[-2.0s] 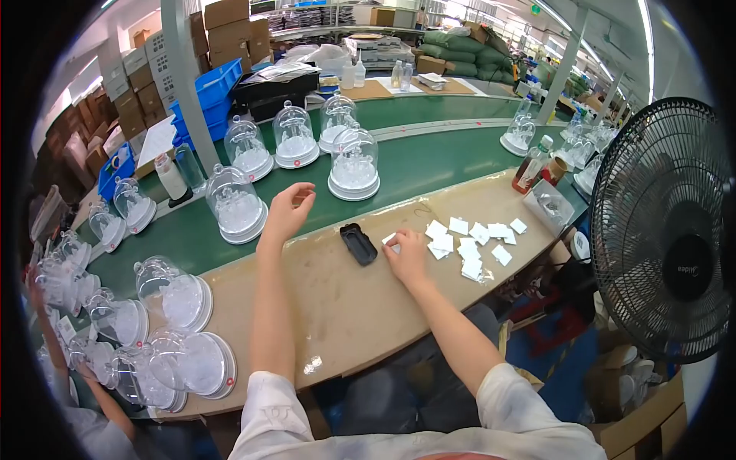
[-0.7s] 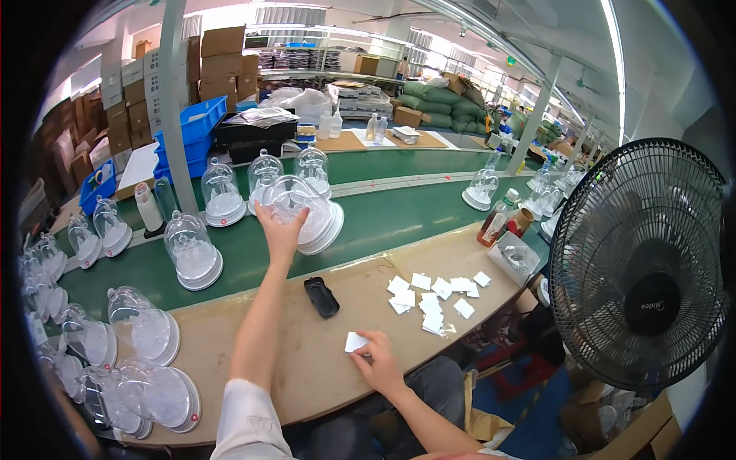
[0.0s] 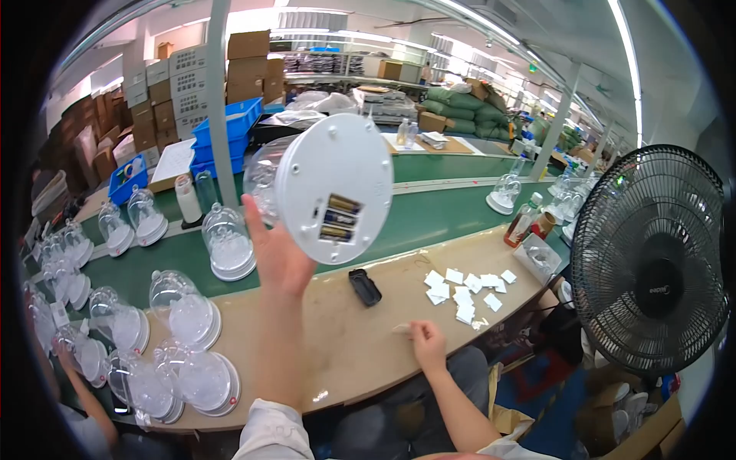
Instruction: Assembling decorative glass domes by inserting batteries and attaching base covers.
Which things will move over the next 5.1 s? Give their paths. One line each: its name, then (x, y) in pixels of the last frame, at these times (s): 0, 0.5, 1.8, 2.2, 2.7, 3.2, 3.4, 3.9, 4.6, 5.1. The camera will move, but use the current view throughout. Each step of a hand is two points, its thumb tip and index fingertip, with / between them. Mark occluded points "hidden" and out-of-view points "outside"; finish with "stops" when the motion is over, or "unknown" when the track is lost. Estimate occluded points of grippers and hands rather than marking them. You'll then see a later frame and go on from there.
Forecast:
glass dome with white base: (322, 187) (352, 195) (345, 207) (384, 222) (376, 212) (390, 229) (403, 237) (395, 219) (282, 240) (318, 250)
white square battery cover: (403, 329) (454, 317) (391, 260) (391, 265) (401, 254) (408, 271) hidden hidden hidden hidden
left hand: (237, 202)/(296, 172) (274, 209)/(325, 177) (259, 236)/(318, 205) (255, 237)/(336, 200) (258, 233)/(324, 194) (250, 253)/(316, 194) (257, 261)/(318, 189) (313, 213)/(307, 183) (285, 234)/(238, 214) (268, 203)/(255, 191)
right hand: (411, 323)/(408, 328) (470, 302)/(451, 309) (414, 269)/(384, 278) (413, 275)/(385, 286) (422, 268)/(398, 261) (419, 280)/(404, 266) (422, 281)/(406, 262) (403, 298)/(391, 292) (382, 347)/(379, 347) (382, 347)/(379, 346)

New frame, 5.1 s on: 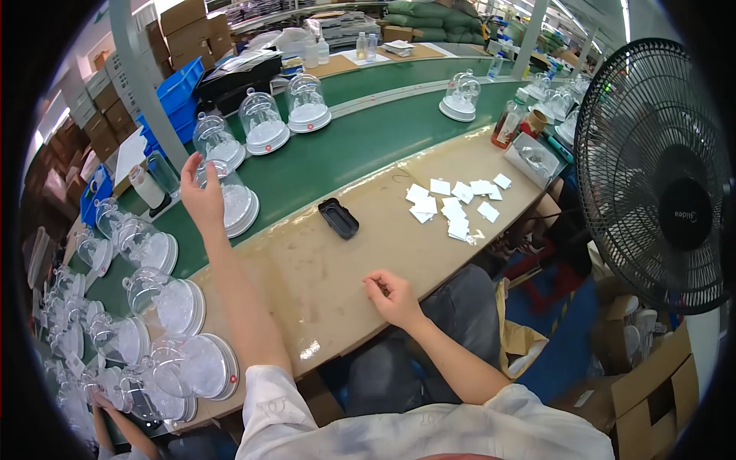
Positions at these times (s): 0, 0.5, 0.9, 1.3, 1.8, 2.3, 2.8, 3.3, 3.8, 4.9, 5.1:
left hand: (211, 162)/(196, 155) (265, 163)/(269, 160) (226, 182)/(234, 183) unknown

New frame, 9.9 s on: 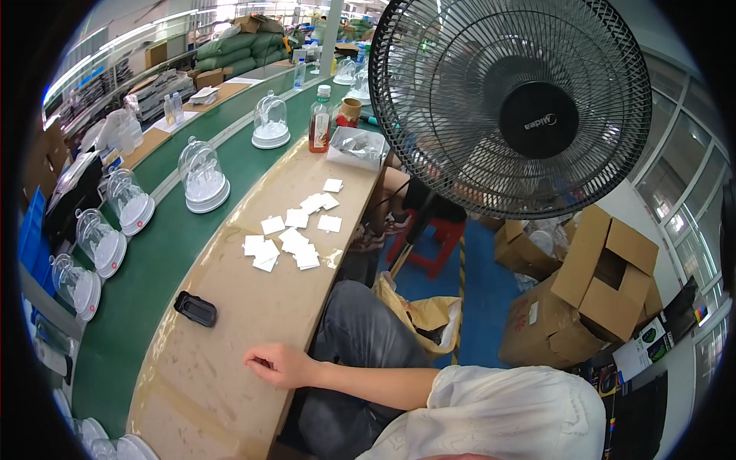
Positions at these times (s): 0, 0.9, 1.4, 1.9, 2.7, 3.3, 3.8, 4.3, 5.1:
glass dome with white base: (204, 177) (204, 177) (204, 177) (204, 177) (204, 177) (204, 177) (204, 177) (204, 177) (159, 222)

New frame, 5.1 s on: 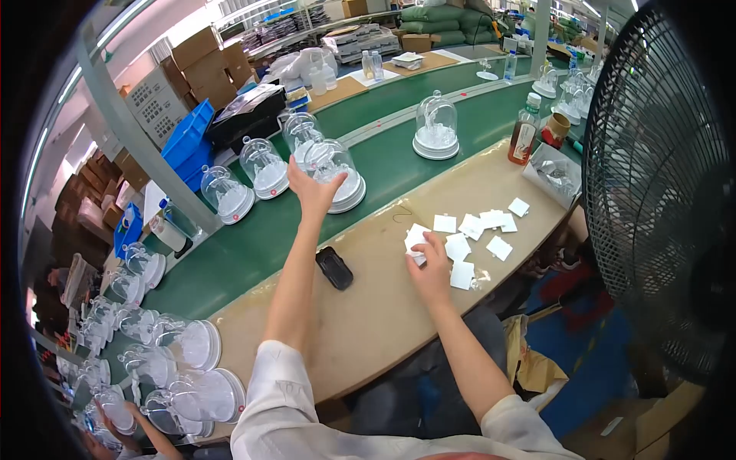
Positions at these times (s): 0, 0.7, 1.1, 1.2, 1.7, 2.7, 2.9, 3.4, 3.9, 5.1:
glass dome with white base: (332, 176) (267, 174) (209, 211) (193, 215) (166, 250) (138, 293) (132, 302) (139, 296) (126, 312) (98, 340)
white square battery cover: (416, 243) (422, 242) (424, 244) (408, 218) (297, 289) (181, 332) (183, 337) (175, 351) (174, 346) hidden
left hand: (342, 173)/(293, 156) (226, 196)/(248, 177) (180, 237)/(221, 184) (179, 243)/(204, 193) (179, 257)/(190, 206) (172, 288)/(184, 211) (171, 286)/(182, 213) (175, 278)/(202, 209) (176, 282)/(198, 214) (193, 252)/(169, 206)
right hand: (410, 257)/(417, 251) (428, 240)/(426, 237) (450, 224)/(438, 230) (438, 204)/(427, 212) (370, 258)/(352, 258) (268, 290)/(244, 317) (266, 297)/(249, 311) (259, 312)/(246, 325) (257, 309)/(246, 316) (353, 292)/(347, 281)

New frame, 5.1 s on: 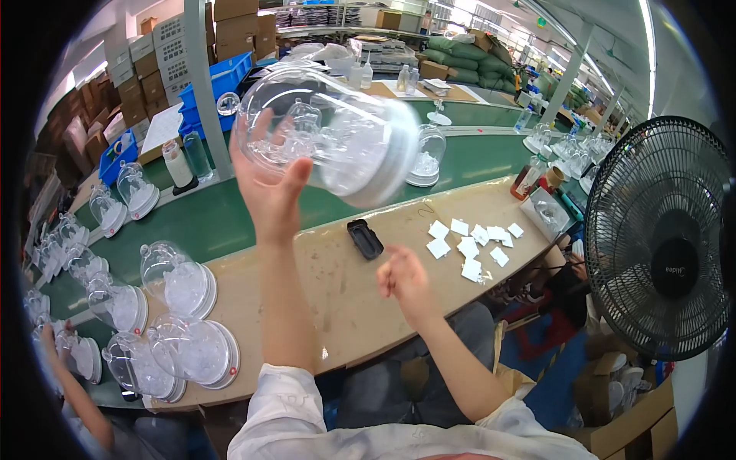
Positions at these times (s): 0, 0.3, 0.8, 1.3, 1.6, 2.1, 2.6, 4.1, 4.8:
glass dome with white base: (328, 136) (269, 179) (270, 191) (294, 201) stops
glass dome with white base: (424, 156) (424, 156) (424, 156) (424, 156) (424, 156) (424, 156) (424, 156) (364, 135) hidden
white square battery cover: (471, 269) (471, 269) (471, 269) (471, 269) (469, 268) (470, 264) (457, 257) (427, 276) (495, 209)
left hand: (310, 157)/(259, 111) (281, 167)/(225, 156) (276, 182)/(236, 167) (266, 147)/(268, 138) (276, 147)/(280, 138) (279, 148)/(283, 140) (296, 151)/(299, 144) (303, 147)/(331, 146) unknown
right hand: (403, 256)/(388, 249) (384, 299)/(381, 286) (381, 304)/(375, 294) (451, 277)/(454, 271) (461, 273)/(479, 258) (465, 265)/(472, 259) (462, 263)/(455, 265) (434, 282)/(437, 278) (516, 235)/(495, 221)

